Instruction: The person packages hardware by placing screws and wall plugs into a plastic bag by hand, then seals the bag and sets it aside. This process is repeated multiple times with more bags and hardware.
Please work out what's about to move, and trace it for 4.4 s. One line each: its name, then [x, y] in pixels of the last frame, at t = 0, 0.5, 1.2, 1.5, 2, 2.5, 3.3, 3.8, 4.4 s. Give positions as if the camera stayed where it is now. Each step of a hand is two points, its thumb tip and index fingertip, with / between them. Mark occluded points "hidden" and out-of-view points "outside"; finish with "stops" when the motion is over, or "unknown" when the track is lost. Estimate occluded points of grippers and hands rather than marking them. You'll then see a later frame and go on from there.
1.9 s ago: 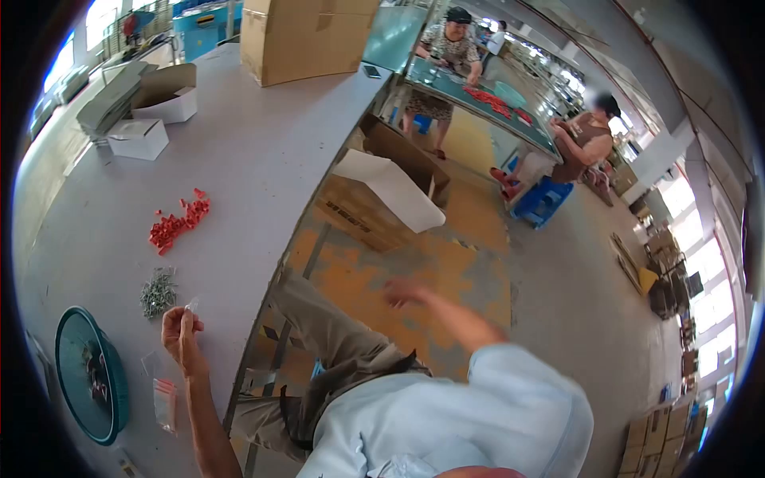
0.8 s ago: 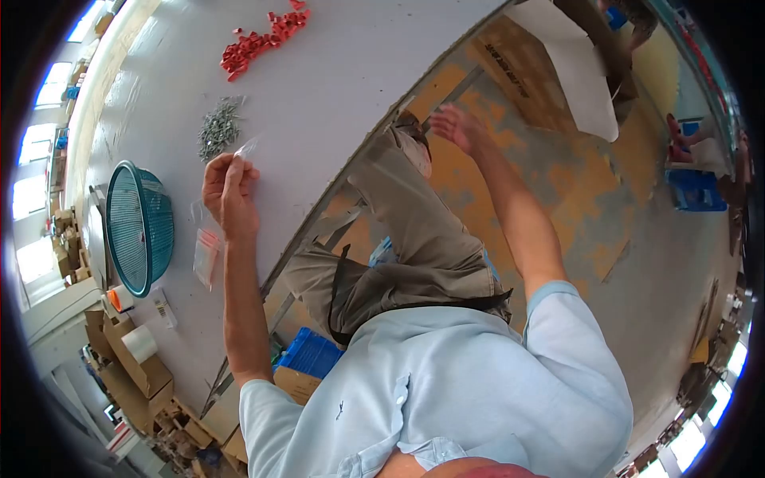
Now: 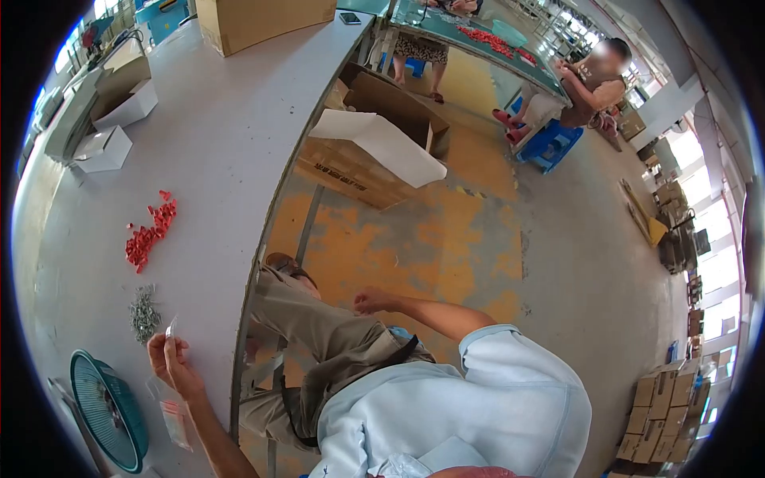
small bunch of red wall plugs: hidden hidden hidden hidden hidden hidden [160, 241] [175, 331] [176, 327]
right hand: [355, 307]/[356, 309] [289, 263]/[288, 262] [155, 240]/[154, 223] [159, 228]/[159, 221] [166, 231]/[164, 226] [160, 232]/[157, 226] [165, 246]/[164, 238] [173, 332]/[178, 329] [165, 322]/[170, 319]

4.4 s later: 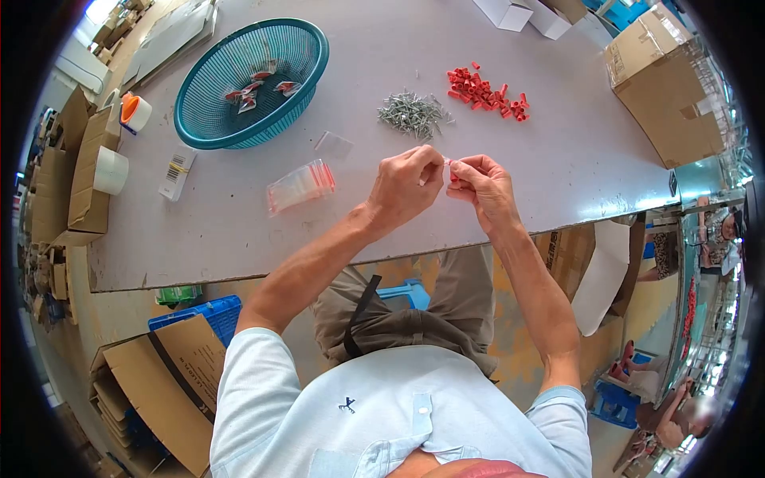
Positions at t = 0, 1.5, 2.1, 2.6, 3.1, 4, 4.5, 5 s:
small bunch of red wall plugs: [454, 177] [442, 159] [448, 169] hidden hidden hidden hidden hidden
left hand: [438, 166]/[439, 163] [435, 159]/[437, 157] [439, 168]/[442, 164] [432, 170]/[433, 166] [438, 171]/[439, 169] [437, 180]/[439, 177] stops
right hand: [456, 162]/[458, 166] [448, 168]/[450, 168] [456, 155]/[456, 154] [452, 169]/[453, 172] [458, 191]/[464, 188] [450, 198]/[457, 195] stops

